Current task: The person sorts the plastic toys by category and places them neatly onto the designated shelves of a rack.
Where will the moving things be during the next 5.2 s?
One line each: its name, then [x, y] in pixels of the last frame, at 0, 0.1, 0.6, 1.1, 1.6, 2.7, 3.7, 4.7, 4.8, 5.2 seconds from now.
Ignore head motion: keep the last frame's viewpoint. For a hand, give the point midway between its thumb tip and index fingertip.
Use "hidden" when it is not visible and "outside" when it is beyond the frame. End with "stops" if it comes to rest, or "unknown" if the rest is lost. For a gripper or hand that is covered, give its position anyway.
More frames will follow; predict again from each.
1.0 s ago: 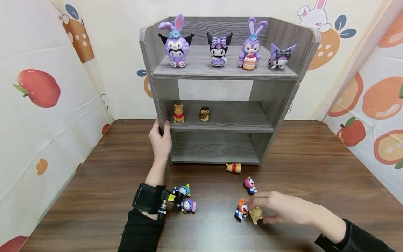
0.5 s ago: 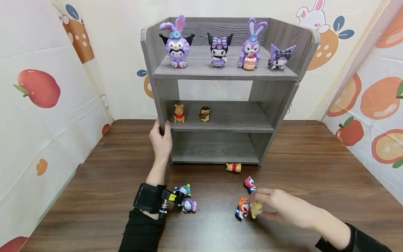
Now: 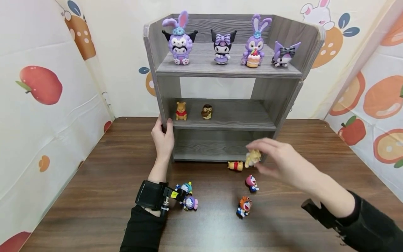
pale yellow rabbit figurine: [253, 157] [251, 147] [236, 113] stops
right hand: [252, 156] [250, 146] [236, 111] [231, 108] [232, 108] [242, 135] [237, 166] stops

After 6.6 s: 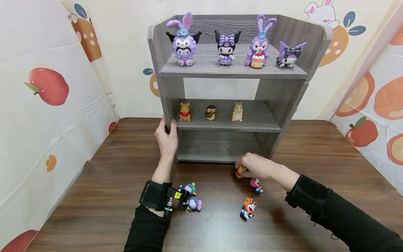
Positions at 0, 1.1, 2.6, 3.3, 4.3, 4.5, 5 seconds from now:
Winnie the Pooh figurine with Piglet: [241, 171] [241, 173] [245, 170] [266, 137] [266, 113] stops
right hand: [241, 174] [240, 177] [245, 167] [266, 131] [269, 109] stops

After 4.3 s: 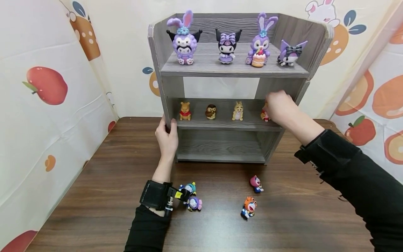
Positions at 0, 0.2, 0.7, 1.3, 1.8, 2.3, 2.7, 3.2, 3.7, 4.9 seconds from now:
right hand: [270, 108] [271, 108] [269, 107] [271, 130] [260, 168] [256, 178] [253, 180] [254, 179] [251, 177] [250, 182]

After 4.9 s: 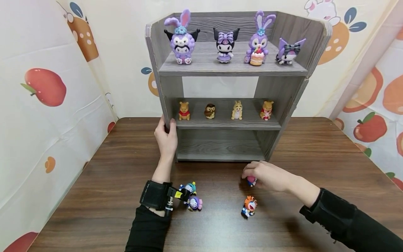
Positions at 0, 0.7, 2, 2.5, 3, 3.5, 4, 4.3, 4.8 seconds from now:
pink-hooded Doraemon figurine: [251, 180] [251, 168] [253, 148] [253, 149] [254, 149] [258, 148] stops
right hand: [250, 181] [250, 169] [255, 147] [256, 147] [256, 146] [250, 171] [248, 197] [247, 209] [247, 210]

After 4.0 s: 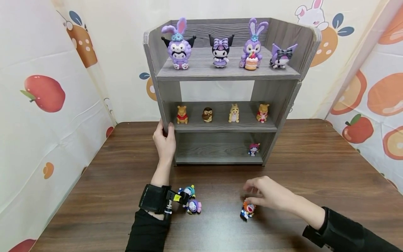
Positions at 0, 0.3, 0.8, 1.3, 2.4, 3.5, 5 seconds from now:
orange tiger Doraemon figurine: [247, 210] [247, 209] [247, 208] [250, 194] [243, 181] [230, 150] [231, 149]
right hand: [246, 198] [245, 210] [246, 211] [249, 197] [244, 182] [231, 153] [233, 146]

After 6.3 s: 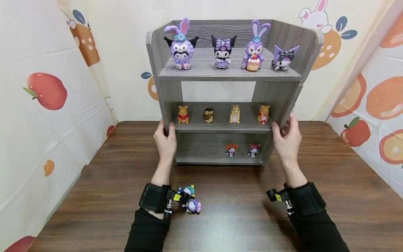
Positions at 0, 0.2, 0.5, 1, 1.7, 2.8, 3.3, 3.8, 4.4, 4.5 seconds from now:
teal-hooded Doraemon figurine: [186, 192] [186, 192] [186, 192] [186, 192] [186, 192] [193, 194] [191, 192] [191, 179] [203, 158] [206, 157]
left hand: [171, 121] [171, 121] [170, 121] [172, 121] [175, 156] [188, 193] [187, 194] [194, 181] [206, 158] [208, 157]

